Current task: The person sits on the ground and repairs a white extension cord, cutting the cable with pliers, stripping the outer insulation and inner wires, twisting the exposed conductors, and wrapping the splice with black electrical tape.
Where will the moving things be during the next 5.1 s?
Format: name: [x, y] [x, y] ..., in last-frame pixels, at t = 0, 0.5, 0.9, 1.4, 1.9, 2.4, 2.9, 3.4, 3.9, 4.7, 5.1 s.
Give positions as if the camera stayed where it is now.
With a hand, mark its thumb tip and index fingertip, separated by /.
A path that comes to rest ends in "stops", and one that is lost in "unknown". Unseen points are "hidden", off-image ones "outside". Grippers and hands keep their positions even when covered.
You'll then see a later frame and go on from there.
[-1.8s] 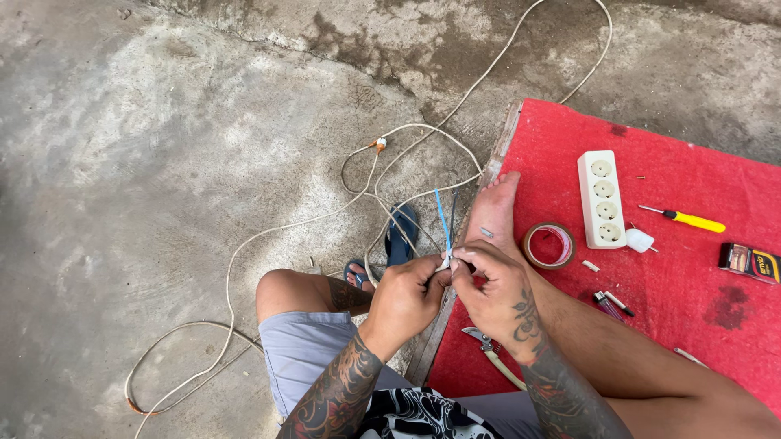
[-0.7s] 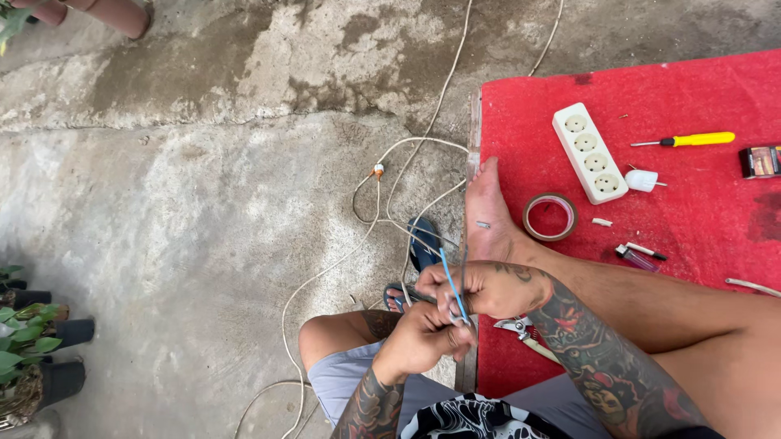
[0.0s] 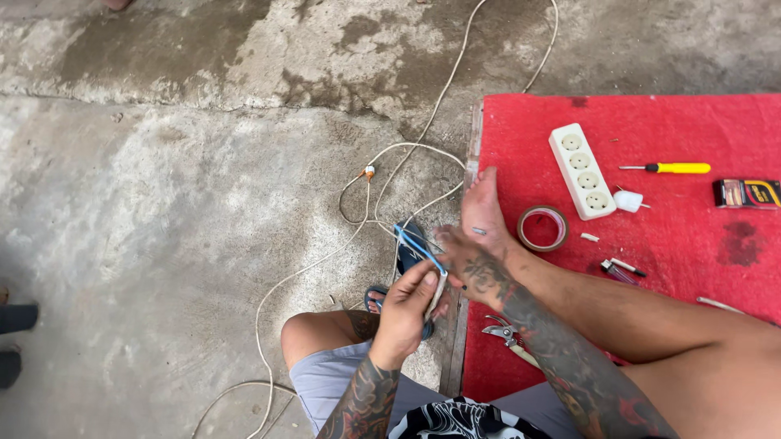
white extension cord with blue and black inner wires: [442, 273] [423, 283] [403, 288] [386, 285] [389, 307] [371, 310] [338, 282] [290, 296] [383, 312] [436, 296] [435, 304]
black electrical tape roll: hidden hidden hidden hidden hidden hidden [638, 399] [638, 399] [579, 362] [471, 293] [468, 304]
left hand: [434, 275]/[448, 258] [424, 289]/[426, 291] [403, 295]/[391, 284] [392, 290]/[389, 287] [401, 306]/[409, 290] [396, 303]/[406, 296] [361, 268]/[370, 265] [309, 271]/[316, 268] [397, 314]/[405, 297] [454, 305]/[448, 291] [451, 310]/[445, 306]
right hand: [446, 260]/[437, 232] [443, 255]/[433, 270] [414, 261]/[407, 267] [425, 265]/[418, 270] [601, 224]/[628, 216] [673, 199]/[686, 203] [735, 378]/[763, 368] [632, 367]/[645, 370] [550, 288]/[551, 278] [486, 321]/[487, 306] [474, 333]/[476, 316]

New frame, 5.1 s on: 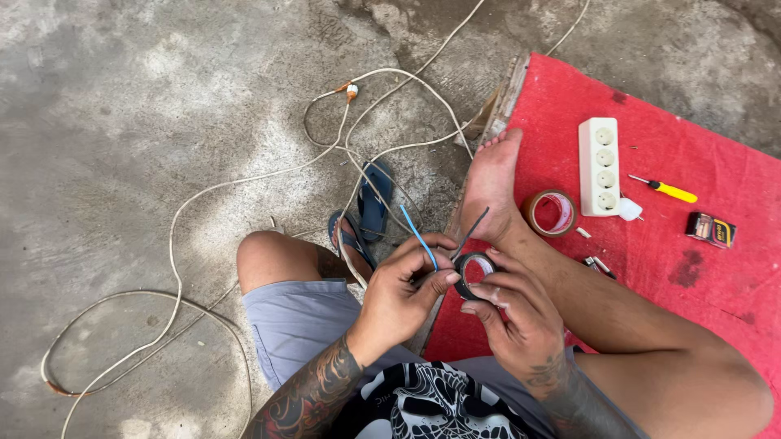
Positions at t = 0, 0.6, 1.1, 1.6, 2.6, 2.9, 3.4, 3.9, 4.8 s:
white extension cord with blue and black inner wires: [437, 267] [408, 268] [419, 266] [425, 267] [430, 290] [441, 298] [436, 277] [434, 282] [434, 294]
black electrical tape roll: [475, 276] [448, 277] [462, 272] [462, 269] [453, 283] [456, 278] [465, 267] [468, 301] [450, 276]
left hand: [454, 277]/[449, 271] [424, 266]/[418, 268] [430, 270]/[428, 264] [440, 269]/[434, 267] [443, 299]/[444, 292] [448, 312]/[450, 304] [447, 284]/[439, 277] [444, 290]/[448, 278] [440, 304]/[424, 292]
right hand: [469, 304]/[478, 288] [441, 304]/[457, 285] [461, 298]/[473, 281] [455, 292]/[469, 277] [470, 322]/[461, 292] [513, 273]/[471, 274] [468, 291]/[496, 253] [467, 319]/[476, 297] [494, 258]/[460, 239]

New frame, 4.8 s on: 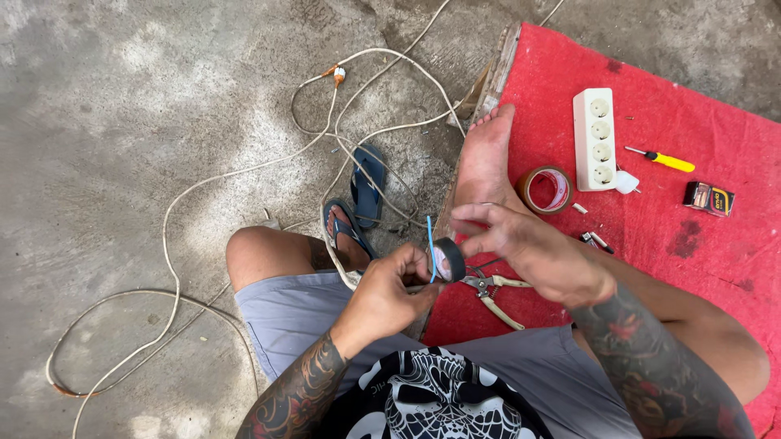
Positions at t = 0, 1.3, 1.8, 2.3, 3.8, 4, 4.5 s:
white extension cord with blue and black inner wires: [432, 278] [419, 275] [430, 280] [418, 260] [437, 277] [439, 280] [426, 264]
black electrical tape roll: [447, 260] [447, 262] [448, 256] [444, 260] [453, 258] [454, 263] [433, 240]
left hand: [438, 288]/[421, 277] [432, 279]/[427, 274] [450, 287]/[447, 281] [434, 266]/[432, 235] [447, 287]/[445, 292] [451, 293]/[450, 295] [442, 268]/[450, 252]
right hand: [490, 239]/[455, 221] [448, 289]/[456, 271] [455, 271]/[458, 271] [498, 230]/[494, 213] [459, 285]/[461, 273] [448, 287]/[451, 279] [482, 239]/[486, 210]

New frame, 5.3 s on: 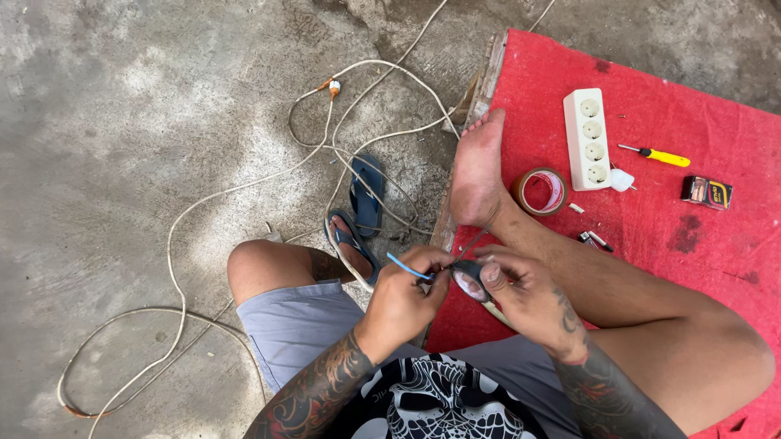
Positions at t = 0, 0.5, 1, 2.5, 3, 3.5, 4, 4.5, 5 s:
white extension cord with blue and black inner wires: [428, 278] [428, 286] [408, 266] [386, 208] [447, 208] [453, 245] [475, 272] [523, 324] [491, 280]
black electrical tape roll: [471, 280] [471, 274] [451, 265] hidden [658, 238] stops
left hand: [445, 276]/[446, 260] [463, 295]/[449, 272] [439, 256]/[439, 253] [402, 213]/[389, 155] [449, 215]/[439, 207] [449, 248]/[442, 240] [464, 283]/[461, 278] [504, 345]/[510, 335] [491, 288]/[469, 285]
right hand: [479, 272]/[469, 279] [468, 297]/[470, 278] [434, 265]/[440, 254] [499, 108]/[475, 102] [494, 203]/[499, 186] [496, 256]/[484, 240] [514, 296]/[518, 236] [534, 334]/[535, 341] [527, 303]/[510, 282]

